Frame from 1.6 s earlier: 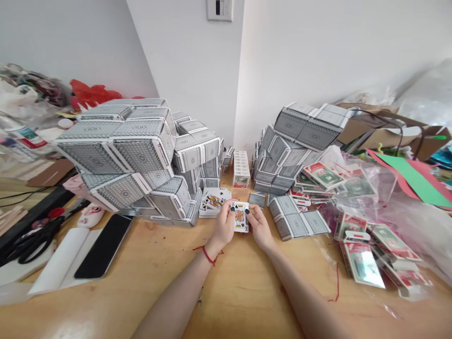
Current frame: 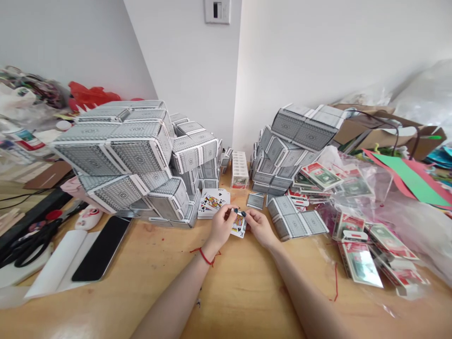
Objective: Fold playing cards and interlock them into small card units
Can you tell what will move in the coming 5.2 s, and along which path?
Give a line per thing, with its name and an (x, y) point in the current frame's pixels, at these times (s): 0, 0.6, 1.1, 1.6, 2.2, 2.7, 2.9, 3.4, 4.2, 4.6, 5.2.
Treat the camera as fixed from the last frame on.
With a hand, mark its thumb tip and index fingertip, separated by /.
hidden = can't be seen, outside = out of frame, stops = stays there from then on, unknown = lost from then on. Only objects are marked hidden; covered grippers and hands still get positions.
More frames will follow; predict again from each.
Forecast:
king playing cards folded into a small unit: (239, 224) (236, 223) (236, 223) (236, 223) (238, 217) (239, 210) (240, 213) (237, 219) (236, 218) (236, 218) (237, 224)
right hand: (245, 215)/(244, 220) (242, 217)/(236, 215) (241, 218)/(233, 217) (239, 220)/(234, 222) (245, 213)/(242, 217) (248, 211)/(246, 203) (249, 210)/(247, 207) (241, 217)/(240, 218) (242, 215)/(245, 215) (242, 215)/(241, 212) (245, 211)/(236, 218)

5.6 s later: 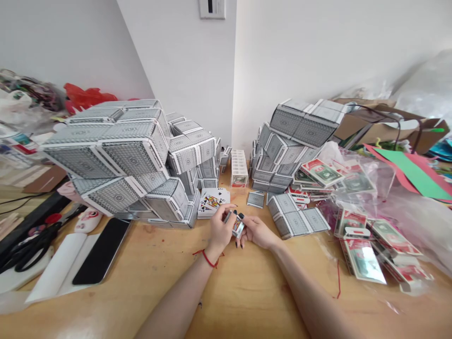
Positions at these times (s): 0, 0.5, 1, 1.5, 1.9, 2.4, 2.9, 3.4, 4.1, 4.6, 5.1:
king playing cards folded into a small unit: (237, 225) (237, 226) (238, 226) (237, 226) (237, 226) (238, 224) (238, 223) (239, 212) (240, 212) (241, 217) (242, 216)
left hand: (234, 214)/(236, 209) (239, 214)/(236, 224) (237, 214)/(237, 223) (236, 213)/(237, 220) (235, 212)/(237, 220) (238, 213)/(239, 213) (234, 211)/(237, 216) (235, 211)/(234, 201) (230, 211)/(233, 202) (234, 212)/(239, 205) (234, 212)/(238, 204)
right hand: (242, 217)/(235, 227) (240, 217)/(232, 225) (239, 218)/(232, 226) (238, 219)/(231, 223) (238, 219)/(231, 223) (239, 217)/(234, 219) (239, 217)/(232, 216) (240, 213)/(240, 211) (246, 210)/(239, 207) (246, 214)/(241, 211) (246, 212)/(239, 207)

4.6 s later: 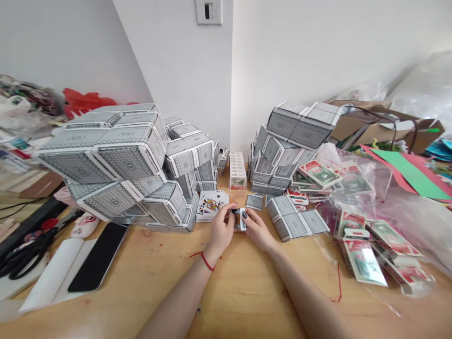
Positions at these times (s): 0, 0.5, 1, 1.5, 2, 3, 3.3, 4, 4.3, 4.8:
king playing cards folded into a small unit: (240, 219) (241, 219) (242, 213) (247, 210) (246, 213) (242, 216) (242, 216) (242, 216) (245, 214) (245, 214)
left hand: (233, 215)/(238, 208) (232, 215)/(237, 207) (228, 213)/(232, 206) (227, 211)/(226, 204) (243, 223)/(242, 219) (239, 228)/(241, 229) (239, 230)/(240, 231) (240, 229)/(240, 230) (240, 228)/(240, 227) (240, 213)/(240, 218)
right hand: (245, 217)/(240, 214) (245, 214)/(238, 210) (250, 210)/(242, 207) (256, 207)/(252, 203) (251, 208)/(248, 202) (245, 214)/(247, 206) (245, 215)/(246, 208) (243, 215)/(247, 207) (244, 215)/(252, 202) (240, 224)/(251, 199)

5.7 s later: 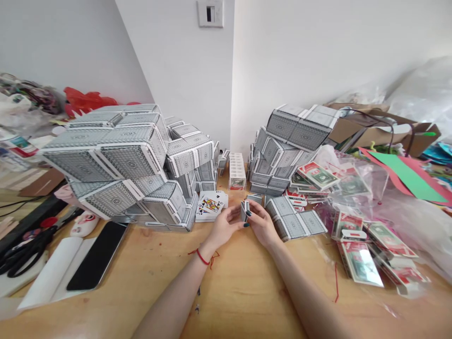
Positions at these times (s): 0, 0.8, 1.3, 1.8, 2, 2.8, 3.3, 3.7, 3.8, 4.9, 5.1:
king playing cards folded into a small unit: (244, 211) (240, 214) (240, 215) (241, 216) (241, 216) (242, 214) (239, 214) (238, 222) (239, 223) (237, 218) (250, 202)
left hand: (246, 226)/(241, 207) (238, 223)/(238, 205) (238, 225)/(239, 207) (239, 226)/(240, 208) (239, 224)/(241, 207) (236, 222)/(241, 206) (240, 223)/(239, 203) (238, 217)/(236, 216) (237, 218)/(237, 217) (229, 215)/(230, 209) (223, 213)/(224, 205)
right hand: (250, 214)/(248, 202) (248, 211)/(240, 212) (246, 213)/(239, 210) (245, 214)/(239, 210) (247, 212)/(240, 210) (242, 220)/(238, 208) (243, 218)/(240, 212) (244, 214)/(240, 224) (244, 213)/(241, 226) (243, 215)/(241, 220) (247, 212)/(247, 210)

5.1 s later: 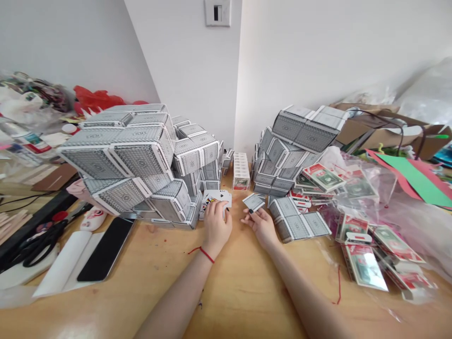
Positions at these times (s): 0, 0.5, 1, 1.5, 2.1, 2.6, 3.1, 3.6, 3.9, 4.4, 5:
queen of clubs playing card: (215, 202) (215, 202) (215, 202) (248, 212) (246, 218) (246, 220) (244, 214) (251, 207) (248, 208) (242, 211) (246, 215)
red-suit face playing card: hidden hidden hidden (213, 206) (214, 200) (212, 198) (249, 223) (250, 220) (240, 211) (252, 207) (236, 211)
left hand: (227, 212)/(228, 204) (226, 212)/(228, 201) (219, 217)/(228, 201) (241, 233)/(254, 229) (224, 213)/(225, 199) (216, 213)/(221, 196) (246, 228)/(255, 222) (253, 229)/(258, 219) (241, 219)/(237, 205) (234, 213)/(238, 218) (238, 217)/(239, 211)
right hand: (250, 211)/(250, 210) (248, 213)/(244, 216) (245, 214)/(244, 216) (251, 210)/(249, 212) (248, 211)/(245, 213) (248, 212)/(246, 214) (254, 209)/(252, 211) (254, 211)/(252, 204) (255, 210)/(255, 204) (250, 211)/(251, 202) (249, 212)/(249, 210)

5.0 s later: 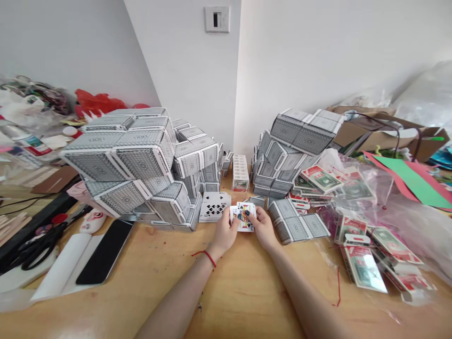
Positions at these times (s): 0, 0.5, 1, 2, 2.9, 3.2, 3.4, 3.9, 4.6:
red-suit face playing card: (235, 213) (233, 213) (234, 213) (233, 218) (236, 217) (237, 220) (242, 205) (256, 213) (255, 213)
left hand: (238, 219)/(238, 212) (237, 216)/(239, 217) (237, 215)/(239, 218) (233, 212)/(234, 221) (236, 215)/(238, 219) (240, 217)/(242, 218) (243, 217)/(241, 218) (242, 216)/(239, 222) (239, 214)/(238, 221)

